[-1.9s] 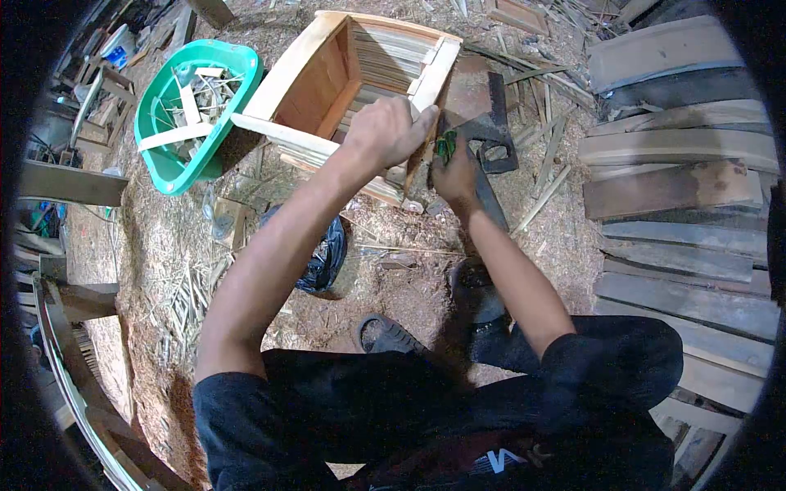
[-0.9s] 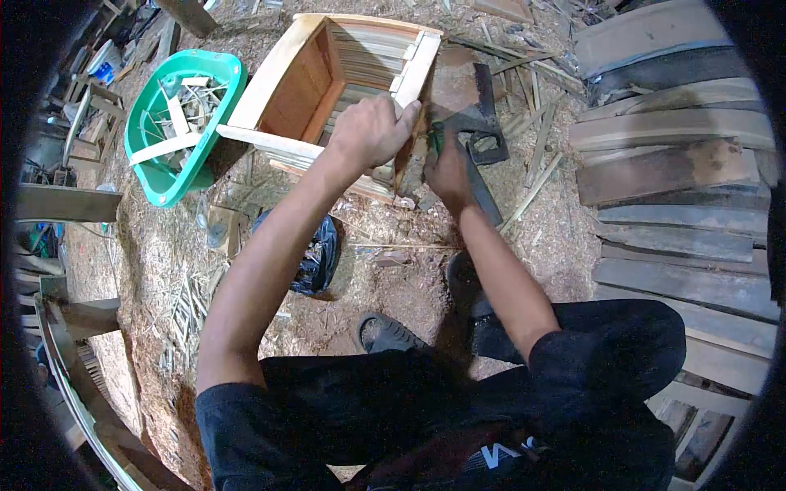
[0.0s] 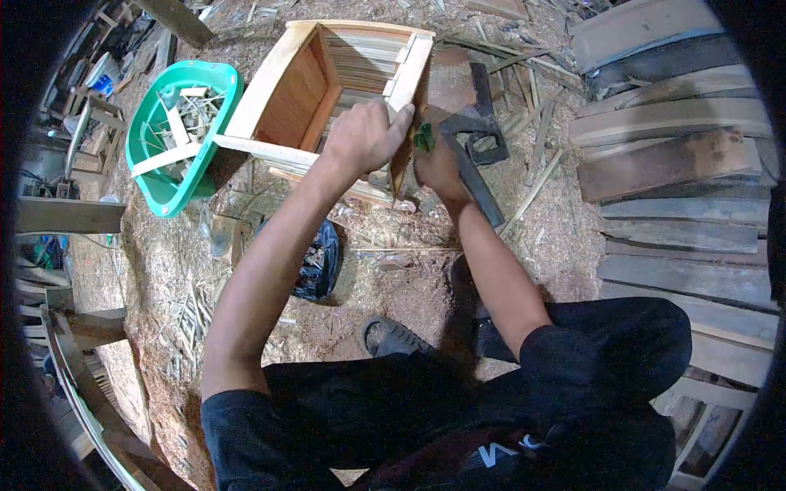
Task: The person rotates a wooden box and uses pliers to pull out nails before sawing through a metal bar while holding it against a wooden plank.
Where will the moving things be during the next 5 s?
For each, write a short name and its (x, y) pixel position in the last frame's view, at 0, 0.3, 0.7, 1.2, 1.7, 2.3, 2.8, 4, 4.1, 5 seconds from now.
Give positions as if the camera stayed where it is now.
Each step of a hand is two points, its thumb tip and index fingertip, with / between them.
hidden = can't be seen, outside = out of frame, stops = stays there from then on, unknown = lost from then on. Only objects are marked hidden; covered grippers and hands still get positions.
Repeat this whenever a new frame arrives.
slatted wooden box: (329, 108) (331, 108) (332, 108) (329, 108) (327, 110) (328, 111) (325, 110) (285, 79) (282, 76) (308, 71)
green-handled pliers: (424, 135) (436, 126) (432, 133) (434, 128) (443, 127) (445, 127) (450, 134) (421, 157) stops
left hand: (411, 111)/(377, 124) (408, 108)/(375, 122) (411, 106)/(376, 122) (409, 110)/(374, 123) (409, 110)/(376, 129) (407, 108)/(376, 122) (405, 111)/(372, 118) (181, 99)/(214, 113) (185, 103)/(215, 115) (240, 66)/(255, 80)
right hand: (416, 143)/(427, 118) (421, 135)/(443, 115) (418, 144)/(434, 126) (416, 134)/(420, 133) (427, 132)/(422, 141) (425, 131)/(421, 141) (428, 143)/(428, 146) (354, 6)/(379, 10) outside (393, 32)/(410, 20)

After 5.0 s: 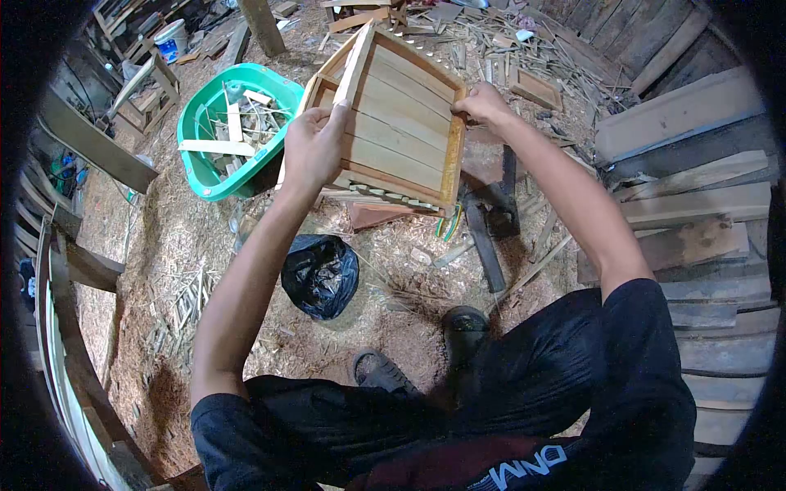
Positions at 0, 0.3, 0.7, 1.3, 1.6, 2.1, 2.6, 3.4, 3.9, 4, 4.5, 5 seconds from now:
slatted wooden box: (383, 123) (382, 124) (380, 121) (375, 132) (384, 139) (373, 136) (371, 139) (365, 116) (389, 140) (389, 137) stops
left hand: (344, 102)/(345, 116) (341, 103)/(340, 120) (324, 103)/(332, 119) (308, 115)/(317, 131) (343, 115)/(328, 107) (415, 200)/(404, 180) (328, 122)/(325, 97) (285, 103)/(287, 80) (317, 123)/(322, 117) (325, 127)/(330, 115) (323, 139)/(332, 143) (405, 182)/(422, 149)
right hand: (452, 108)/(467, 101) (453, 113)/(465, 100) (444, 107)/(451, 107) (435, 101)/(444, 103) (456, 91)/(460, 106) (453, 89)/(453, 95) (435, 88)/(451, 96) (429, 30)/(438, 47) (427, 78)/(433, 76) (428, 86)/(431, 84) (443, 109)/(439, 114) (460, 127)/(465, 129)

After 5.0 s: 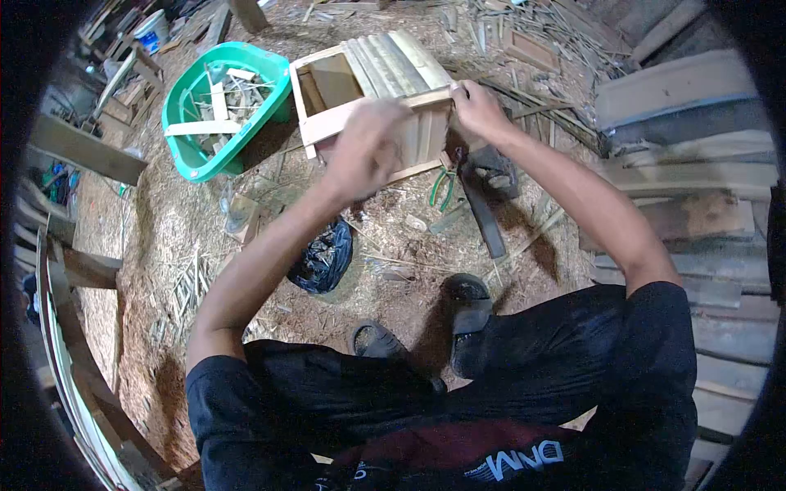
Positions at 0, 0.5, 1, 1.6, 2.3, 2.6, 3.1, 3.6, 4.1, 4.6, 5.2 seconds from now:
dark hand saw: (494, 166) (494, 166) (494, 166) (507, 156) (504, 155) (505, 159) (505, 157) (506, 158) (510, 146) (509, 152) (502, 172)
weathered wooden slat: hidden (553, 175) (553, 175) (563, 168) (577, 163) (577, 163) (577, 163) (577, 163) (577, 163) (577, 163) hidden
left hand: (391, 145)/(407, 109) (481, 198)/(483, 190) (488, 209)/(496, 192) (512, 196)/(514, 178) (492, 204)/(495, 185) (490, 206)/(496, 185) (491, 209)/(497, 186) (493, 203)/(496, 185) (513, 158)/(505, 133) (510, 168)/(507, 143) (528, 139)/(515, 116)
right hand: (449, 87)/(456, 89) (514, 215)/(519, 214) (530, 205)/(535, 200) (548, 187)/(556, 190) (528, 190)/(523, 176) (531, 182)/(532, 175) (544, 165)/(548, 168) (529, 156)/(528, 169) (518, 151)/(527, 147) (538, 158)/(540, 151) (544, 120)/(549, 112)

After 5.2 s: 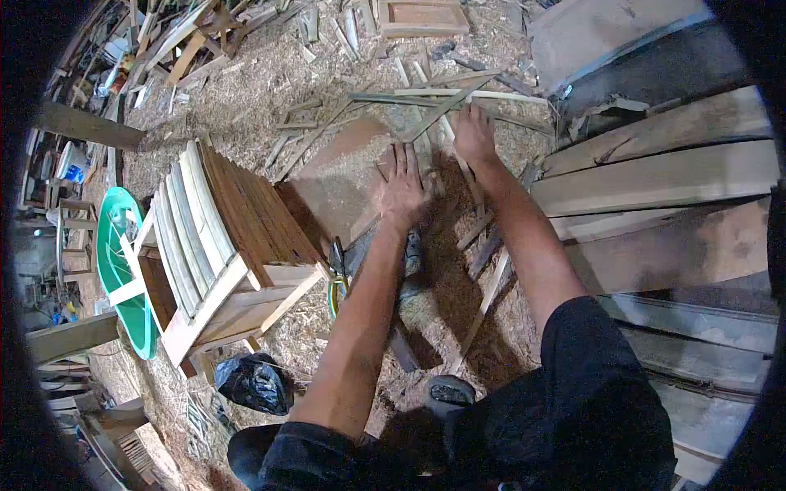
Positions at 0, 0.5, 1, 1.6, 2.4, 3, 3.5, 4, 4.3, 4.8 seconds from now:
long dark gray strip: (445, 104) (431, 108) (411, 42) (79, 308) (48, 293) (53, 274) (62, 286) (63, 305) (105, 332) (195, 345)
dark hand saw: (411, 239) (406, 236) (395, 242) stops
left hand: (434, 174)/(406, 146) (415, 163)/(392, 143) (408, 133)/(421, 126) (136, 360)/(158, 354) (136, 354)/(155, 351) (154, 339)/(173, 342) (73, 310)/(73, 282) (65, 336)/(84, 331) (101, 383)/(114, 371) (150, 300)/(165, 295)
right hand: (458, 122)/(463, 105) (449, 118)/(448, 111) (421, 19)/(393, 43) (46, 347)/(60, 316) unknown

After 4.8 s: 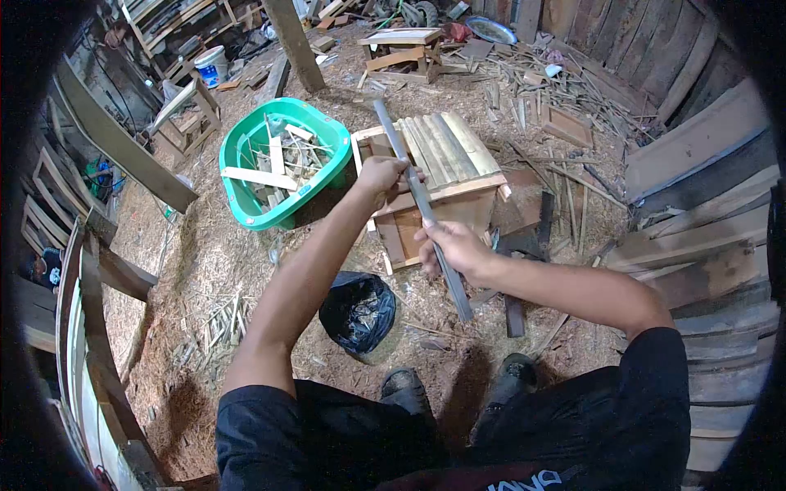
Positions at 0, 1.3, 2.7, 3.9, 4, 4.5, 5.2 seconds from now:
slatted wooden box: (436, 184) (436, 184) (436, 184) (436, 184) (436, 184) (434, 185) (435, 205)
long dark gray strip: (424, 206) (435, 223) (435, 224) (436, 222) (437, 225) (438, 236) (438, 252)
left hand: (405, 158)/(411, 167) (411, 158)/(402, 143) (416, 161)/(406, 143) (419, 164)/(408, 145) (421, 164)/(409, 143) (423, 175)/(401, 152) (432, 219)/(435, 221)
right hand: (427, 219)/(419, 239) (438, 232)/(429, 254) (434, 202)/(425, 216) (429, 203)/(425, 220) (431, 207)/(426, 222) (436, 231)/(434, 243) (447, 290)/(444, 304)

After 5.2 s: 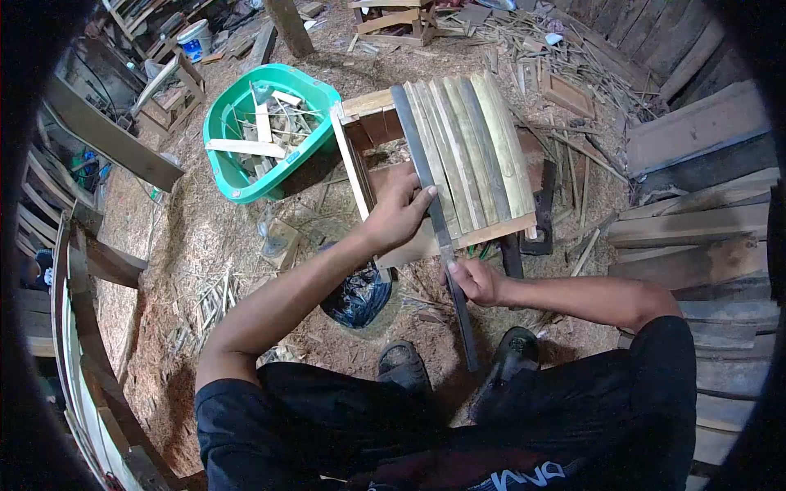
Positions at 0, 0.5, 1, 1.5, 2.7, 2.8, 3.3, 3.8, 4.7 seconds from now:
slatted wooden box: (436, 172) (435, 169) (434, 155) (429, 148) stops
long dark gray strip: (440, 223) (438, 221) (440, 208) (438, 195) (437, 193) (438, 193) (413, 167) (481, 238) (559, 192)
dark hand saw: (542, 215) (542, 215) (542, 215) (542, 215) (542, 215) (542, 215) (542, 215) (542, 215) (603, 143)
left hand: (433, 188)/(436, 189) (433, 183)/(432, 189) (424, 144)/(424, 158) (418, 128)/(415, 146) (417, 127)/(406, 137) (410, 125)/(396, 125) (468, 189)/(473, 170) (490, 233)/(485, 228) (561, 199)/(559, 195)
right hand: (449, 266)/(446, 279) (448, 257)/(446, 277) (446, 210)/(439, 241) (436, 176)/(431, 209) (434, 180)/(432, 198) (434, 180)/(431, 196) (507, 190)/(504, 187) (533, 254)/(535, 251) (552, 257)/(544, 236)

